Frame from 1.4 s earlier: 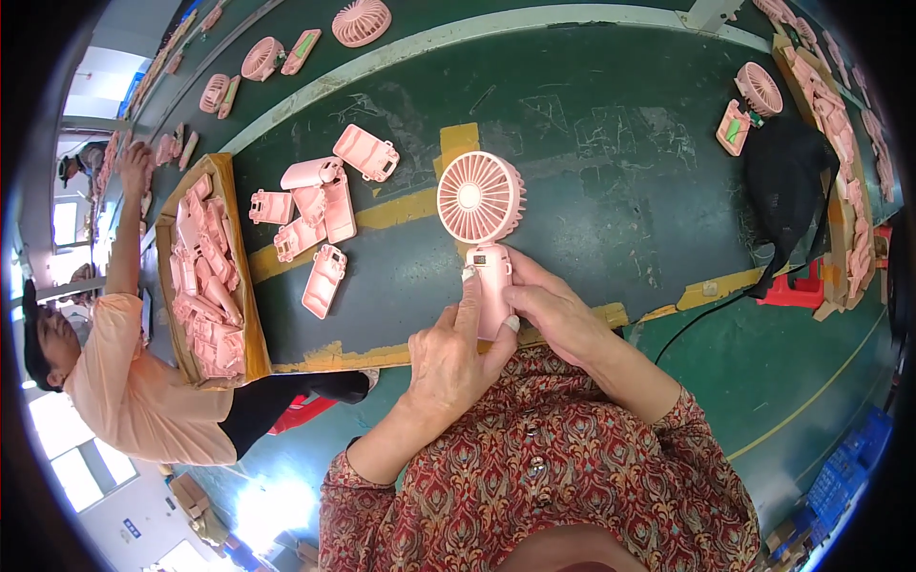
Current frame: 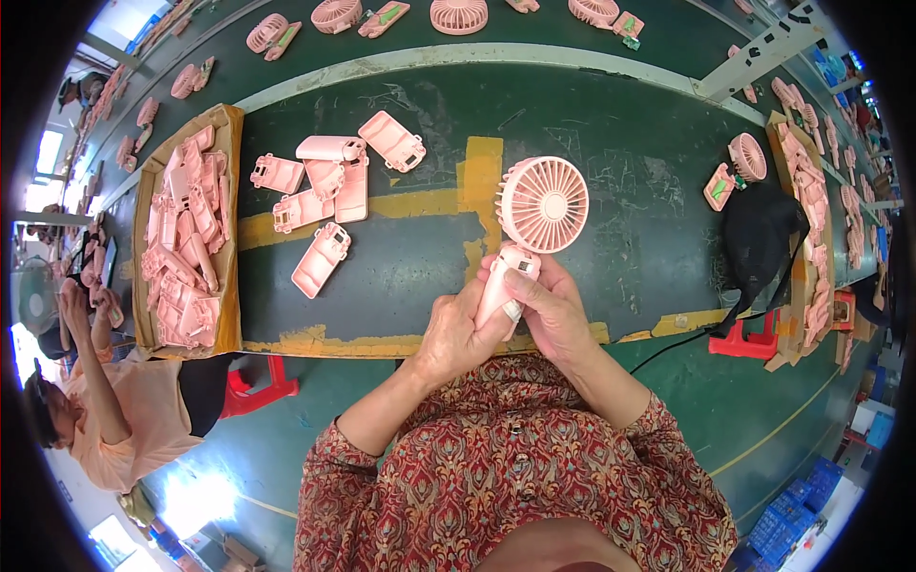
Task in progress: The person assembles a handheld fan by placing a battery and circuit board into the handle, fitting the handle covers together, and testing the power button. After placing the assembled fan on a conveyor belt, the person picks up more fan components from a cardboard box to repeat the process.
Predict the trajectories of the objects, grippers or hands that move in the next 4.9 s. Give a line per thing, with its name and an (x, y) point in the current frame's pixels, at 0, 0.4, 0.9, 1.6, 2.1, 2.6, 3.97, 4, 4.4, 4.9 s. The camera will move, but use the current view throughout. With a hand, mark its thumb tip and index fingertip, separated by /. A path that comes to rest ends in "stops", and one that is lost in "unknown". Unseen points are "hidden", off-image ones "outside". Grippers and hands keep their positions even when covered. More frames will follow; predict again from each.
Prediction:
pink handheld fan with closed handle: (528, 240) (503, 204) outside (258, 7) (317, 37) stops
pink fan head wired to open handle with green battery: (342, 16) (342, 16) (342, 16) (342, 16) outside (536, 95) (452, 222) (462, 227) (481, 232) (484, 237)
left hand: (513, 304)/(498, 288) (482, 267)/(483, 263) (279, 72)/(263, 72) (314, 12)/(288, 33) outside (472, 69)/(553, 92) (428, 248)/(468, 218) (435, 256)/(475, 224) (476, 260)/(480, 222) (472, 257)/(490, 234)
right hand: (513, 272)/(504, 245) (504, 224)/(484, 218) (494, 170)/(486, 167) (504, 193)/(495, 189) (499, 189)/(491, 182) (549, 187)/(530, 151) (529, 269)/(510, 276) (530, 264)/(508, 276) (505, 290)/(486, 290) (507, 298)/(490, 288)

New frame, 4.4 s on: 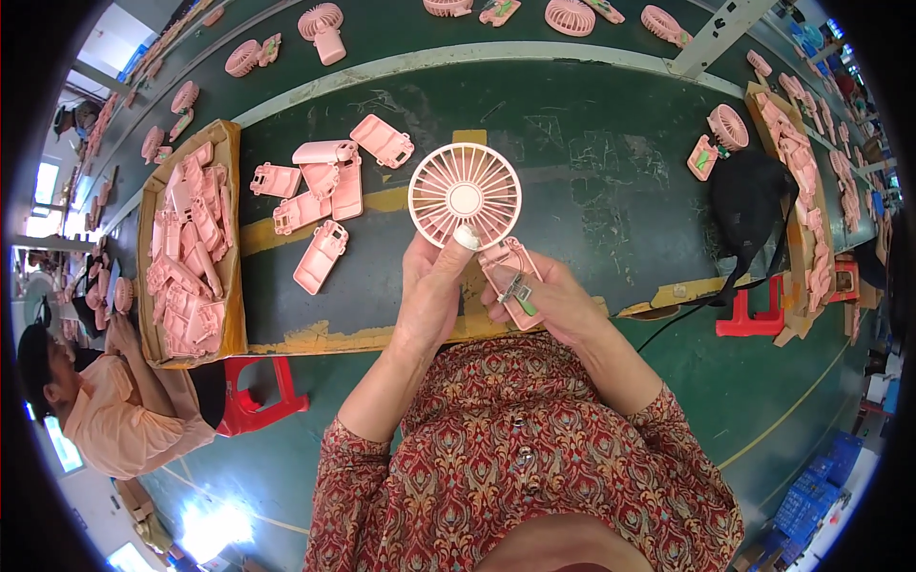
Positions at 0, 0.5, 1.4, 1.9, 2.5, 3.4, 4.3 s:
pink fan head wired to open handle with green battery: (471, 209) (474, 216) (490, 213) (490, 211) (488, 211) (482, 214) (479, 212)
left hand: (466, 231)/(469, 201) (463, 232)/(480, 215) (500, 269)/(503, 241) (484, 263)/(482, 254) (482, 259)/(482, 255) (483, 269)/(498, 244) (483, 285)/(500, 252)
right hand: (499, 266)/(482, 269) (502, 274)/(485, 267) (505, 250)/(495, 255) (533, 229)/(501, 246) (521, 235)/(497, 242) (513, 248)/(492, 248) (501, 266)/(487, 250)

